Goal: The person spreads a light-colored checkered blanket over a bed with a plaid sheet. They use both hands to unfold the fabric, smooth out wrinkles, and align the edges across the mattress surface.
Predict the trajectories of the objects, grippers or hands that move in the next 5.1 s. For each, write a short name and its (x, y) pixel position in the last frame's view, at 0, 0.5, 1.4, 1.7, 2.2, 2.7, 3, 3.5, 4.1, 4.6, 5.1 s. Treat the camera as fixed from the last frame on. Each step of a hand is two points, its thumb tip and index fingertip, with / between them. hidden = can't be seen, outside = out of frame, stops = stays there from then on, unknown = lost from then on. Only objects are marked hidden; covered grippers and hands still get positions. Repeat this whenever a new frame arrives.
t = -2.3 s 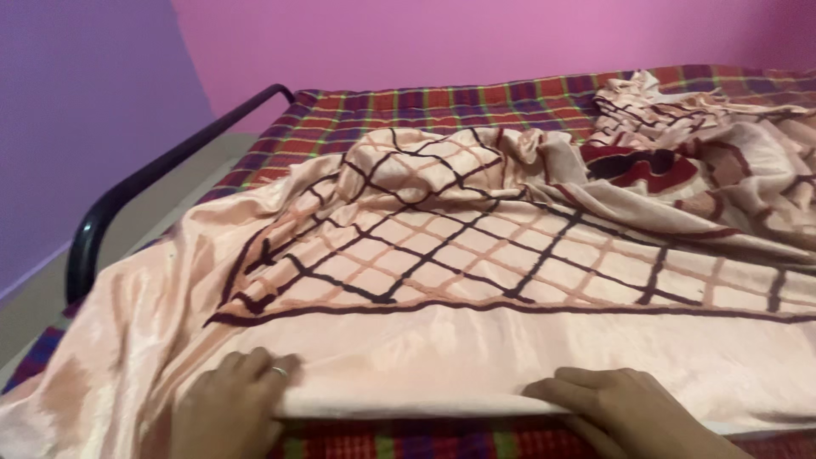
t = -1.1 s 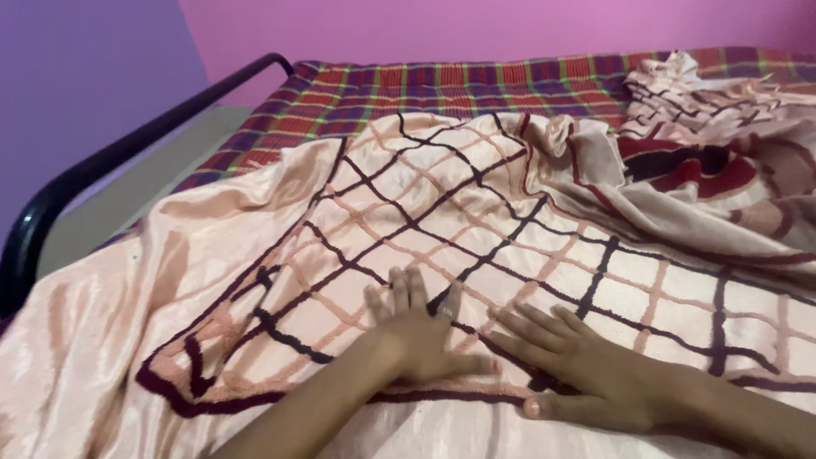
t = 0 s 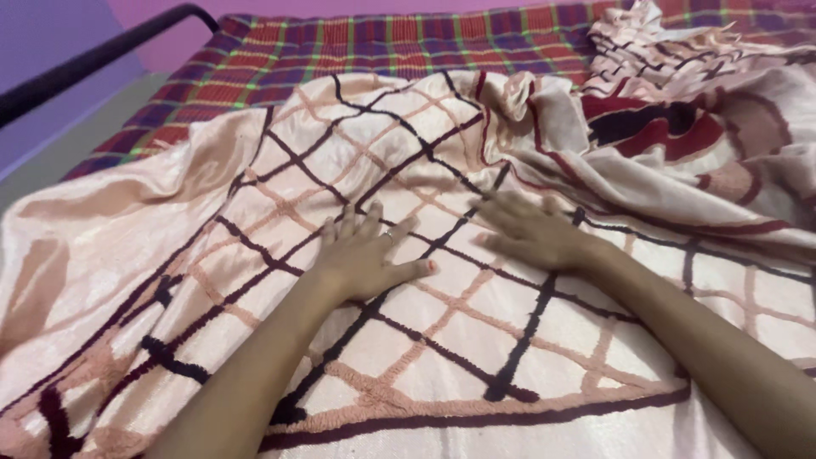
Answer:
peach checkered blanket: (440, 249) (433, 244) (416, 252) (399, 256) (379, 265) (285, 267) (276, 255) (292, 244) (399, 250) (447, 240) (441, 237)
left hand: (434, 272)/(414, 216) (398, 252)/(371, 205) (211, 272)/(182, 232) (48, 298)/(23, 267) outside outside outside outside (279, 258)/(257, 238) (398, 236)/(348, 193) (422, 248)/(385, 195)
right hand: (482, 242)/(474, 201) (547, 209)/(547, 182) (536, 211)/(529, 191) (543, 211)/(535, 192) (357, 249)/(337, 212) (70, 238)/(37, 179) (94, 196)/(76, 178) (31, 225)/(22, 150) (332, 267)/(330, 219) (494, 243)/(494, 200) (462, 287)/(453, 230)

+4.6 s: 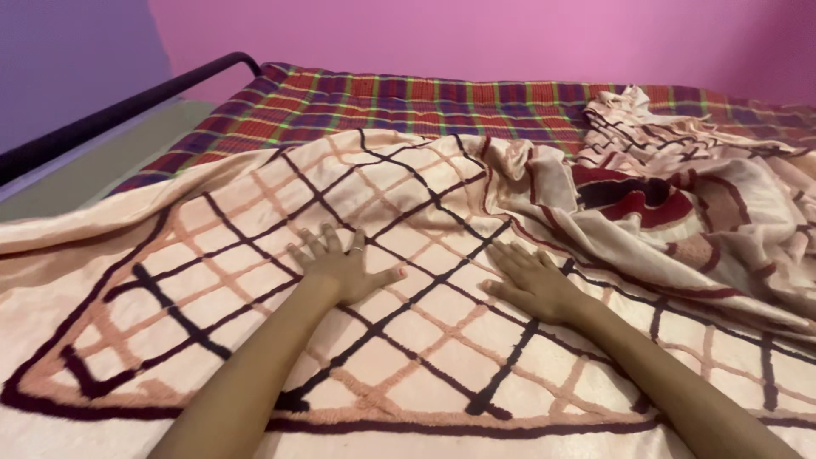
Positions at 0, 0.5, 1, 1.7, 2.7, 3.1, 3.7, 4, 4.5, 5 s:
peach checkered blanket: (446, 280) (441, 277) (445, 277) (455, 281) (456, 282) (479, 280) (493, 279) (502, 277) (492, 282) (498, 277)
left hand: (401, 273)/(358, 229) (423, 286)/(393, 234) (420, 288)/(393, 238) (417, 289)/(388, 240) (410, 287)/(388, 243) (430, 288)/(441, 265) (507, 253)/(490, 236) (524, 242)/(503, 234) (527, 243)/(521, 215) (554, 257)/(535, 228)
right hand: (489, 287)/(491, 247) (458, 326)/(453, 272) (549, 252)/(555, 224) (515, 315)/(512, 263) (699, 310)/(698, 291) (692, 250)/(694, 241) (676, 275)/(687, 235) (684, 268)/(680, 260) (809, 236)/outside (705, 232)/(736, 207)

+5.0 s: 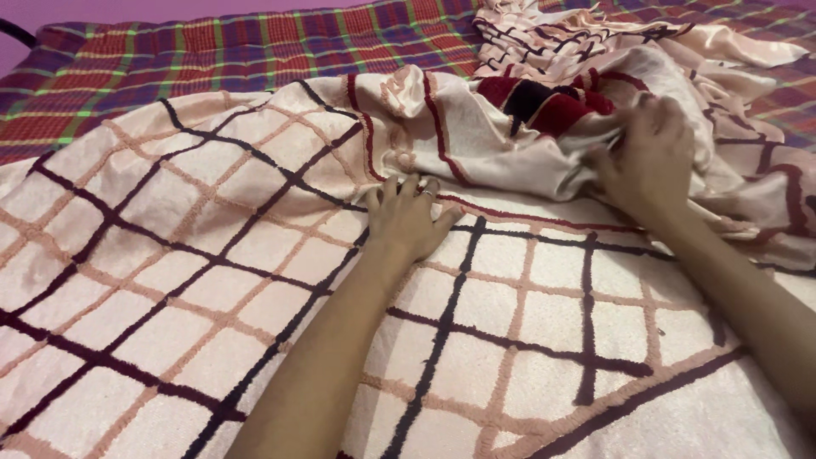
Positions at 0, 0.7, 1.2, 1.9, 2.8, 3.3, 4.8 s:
peach checkered blanket: (405, 251) (406, 253) (402, 254) (403, 257) (406, 255) (389, 262) (363, 287)
left hand: (459, 214)/(432, 182) (427, 191)/(393, 169) (381, 195)/(369, 190) (456, 216)/(427, 180) (440, 211)/(411, 172) (420, 254)/(392, 206) (349, 279)/(350, 247)
right hand: (604, 144)/(629, 109) (523, 192)/(535, 150) (551, 176)/(542, 162) (521, 215)/(516, 177) (505, 250)/(479, 206) (499, 230)/(497, 190) (722, 328)/(704, 284)

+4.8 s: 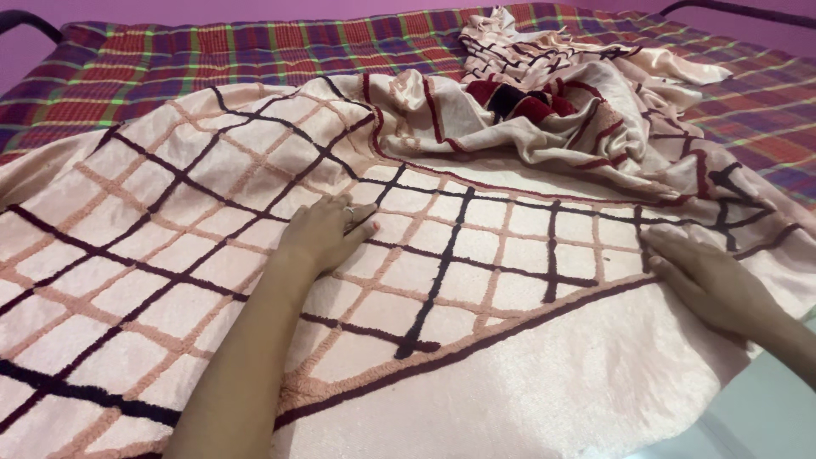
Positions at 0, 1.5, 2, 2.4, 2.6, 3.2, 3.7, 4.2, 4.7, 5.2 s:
peach checkered blanket: (383, 236) (349, 236) (357, 238) (359, 248) (360, 249) (363, 244) (347, 255) (334, 263) (306, 269) (278, 284)
left hand: (373, 227)/(371, 205) (302, 246)/(279, 212) (218, 228)/(178, 212) (225, 225)/(221, 215) (225, 220)/(221, 216) (160, 197)/(163, 201) (289, 238)/(272, 207) (104, 298)/(72, 265) outside outside
right hand: (656, 262)/(645, 234) (331, 269)/(313, 226) (339, 270)/(321, 232) (338, 271)/(320, 233) (337, 272)/(321, 234) (334, 268)/(318, 231) (329, 260)/(311, 226) (328, 255)/(308, 225) (253, 285)/(240, 224) outside

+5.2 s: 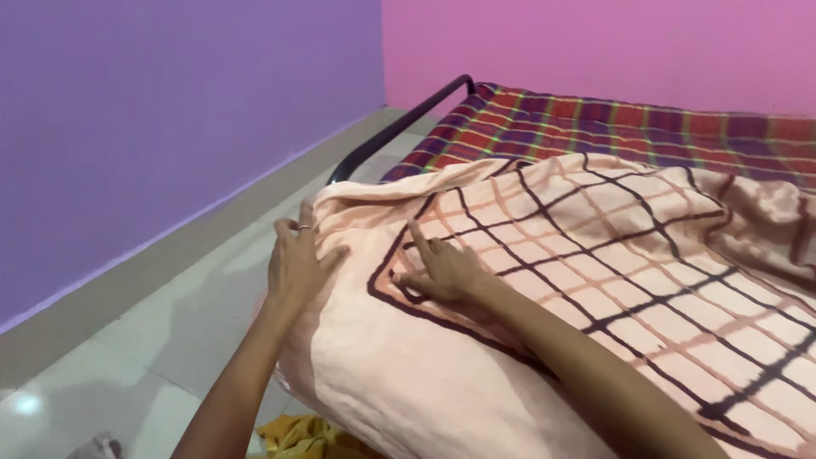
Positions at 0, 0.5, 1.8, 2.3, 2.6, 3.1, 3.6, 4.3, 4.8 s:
peach checkered blanket: (599, 312) (567, 287) (561, 282) (561, 285) (558, 289) (551, 298) (564, 285) (560, 283) (565, 274)
left hand: (349, 250)/(304, 198) (316, 223)/(306, 231) (316, 260)/(319, 268) (325, 276)/(326, 281) (312, 261)/(307, 247) (341, 288)/(334, 287) (291, 319)/(262, 328) (324, 244)/(337, 234) (363, 221)/(363, 229)
right hand: (397, 280)/(414, 221) (367, 225)/(368, 192) (356, 189)/(363, 186) (318, 241)/(329, 249) (326, 244)/(337, 246) (323, 235)/(344, 240) (319, 237)/(335, 239) (348, 226)/(336, 222) (393, 199)/(388, 181)

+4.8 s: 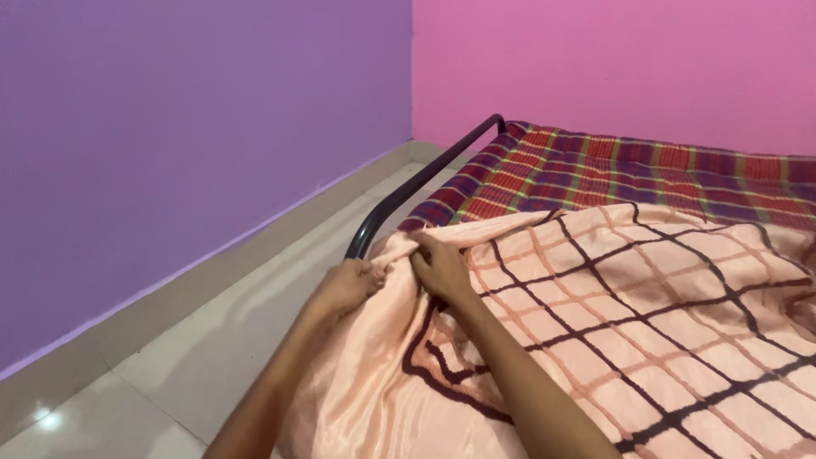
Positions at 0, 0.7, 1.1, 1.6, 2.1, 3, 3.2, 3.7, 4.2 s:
peach checkered blanket: (606, 344) (591, 337) (597, 341) (589, 335) (583, 334) (661, 385) (673, 393) (702, 382) (725, 392)
left hand: (384, 274)/(383, 281) (449, 308)/(431, 263) (457, 318)/(443, 291) (463, 322)/(440, 303) (449, 315)/(427, 270) (326, 311)/(321, 288) (382, 298)/(378, 272) (581, 355)/(529, 303) (628, 334)/(569, 283)
right hand: (416, 251)/(411, 232) (432, 211)/(421, 206) (420, 249)/(404, 226) (431, 192)/(435, 191) (395, 243)/(395, 244) (475, 321)/(467, 294) (532, 348)/(525, 312) (727, 402)/(719, 353) (796, 426)/(786, 376)

